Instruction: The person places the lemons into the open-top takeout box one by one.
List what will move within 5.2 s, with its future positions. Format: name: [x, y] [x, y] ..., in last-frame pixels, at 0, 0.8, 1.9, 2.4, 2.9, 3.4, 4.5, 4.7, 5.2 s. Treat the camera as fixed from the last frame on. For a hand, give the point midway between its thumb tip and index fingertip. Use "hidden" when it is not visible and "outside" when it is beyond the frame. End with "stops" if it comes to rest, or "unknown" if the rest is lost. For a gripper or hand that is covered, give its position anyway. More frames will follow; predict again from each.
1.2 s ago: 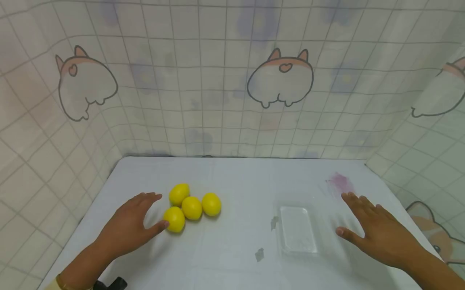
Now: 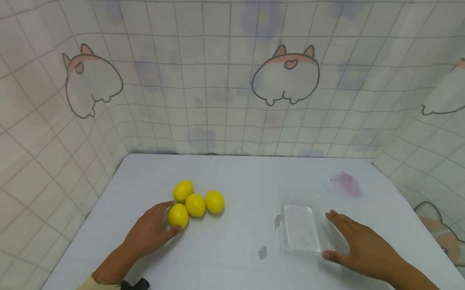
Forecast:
yellow lemon: [178, 216] [177, 218] [209, 209] [220, 210] [232, 212] [244, 215] [272, 223] [276, 222] [284, 222]
left hand: [179, 213] [181, 214] [210, 207] [222, 208] [233, 210] [245, 212] [273, 220] [277, 219] [284, 219]

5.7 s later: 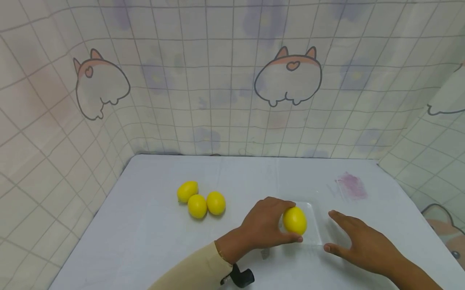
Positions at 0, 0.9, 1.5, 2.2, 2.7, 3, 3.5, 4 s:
yellow lemon: [295, 222] [307, 224] [312, 226] stops
left hand: [295, 218] [309, 222] [313, 223] [313, 221] [306, 215] [294, 213] [263, 204] [241, 197]

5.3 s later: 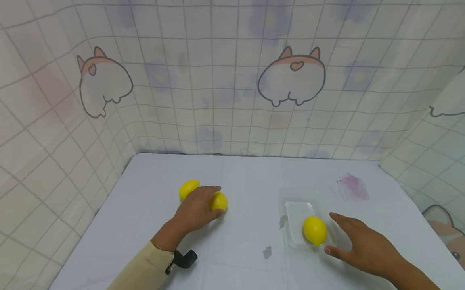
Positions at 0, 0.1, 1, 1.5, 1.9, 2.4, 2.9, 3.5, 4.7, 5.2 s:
yellow lemon: [219, 202] [219, 202] [224, 205] [234, 204] [247, 207] [257, 209] [270, 213] [281, 216] [298, 224] [301, 227]
left hand: [221, 198] [221, 198] [226, 201] [235, 201] [247, 204] [258, 206] [271, 210] [282, 214] [299, 222] [301, 225]

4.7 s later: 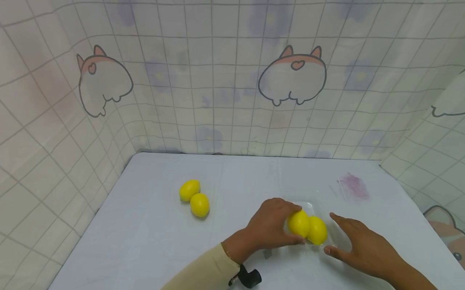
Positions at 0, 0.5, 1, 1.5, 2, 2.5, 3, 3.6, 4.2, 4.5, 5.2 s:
left hand: [300, 222] [302, 224] [300, 219] [300, 221] [298, 222] [299, 221] [292, 219] [269, 211] [248, 205] [238, 203] [219, 200]

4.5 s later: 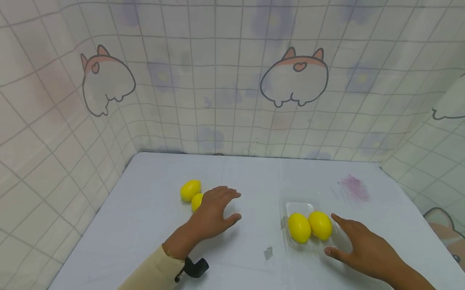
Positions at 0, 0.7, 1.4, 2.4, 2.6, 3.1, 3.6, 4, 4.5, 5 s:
yellow lemon: [197, 201] [197, 201] [197, 201] [205, 206] [207, 207] [215, 212] [221, 212] [227, 211] [240, 208] [257, 207]
left hand: [239, 204] [221, 201] [209, 202] [204, 205] [207, 207] [214, 210] [220, 210] [227, 209] [239, 206] [255, 204]

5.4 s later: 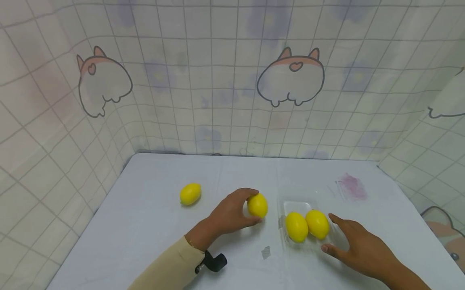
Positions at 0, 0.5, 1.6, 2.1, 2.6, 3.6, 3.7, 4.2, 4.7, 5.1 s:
yellow lemon: [257, 206] [261, 204] [279, 200] [282, 199] [287, 199] [293, 203] [296, 204] stops
left hand: [258, 203] [262, 201] [278, 198] [283, 197] [287, 196] [292, 199] [290, 199] [287, 198] [273, 195] [257, 191]

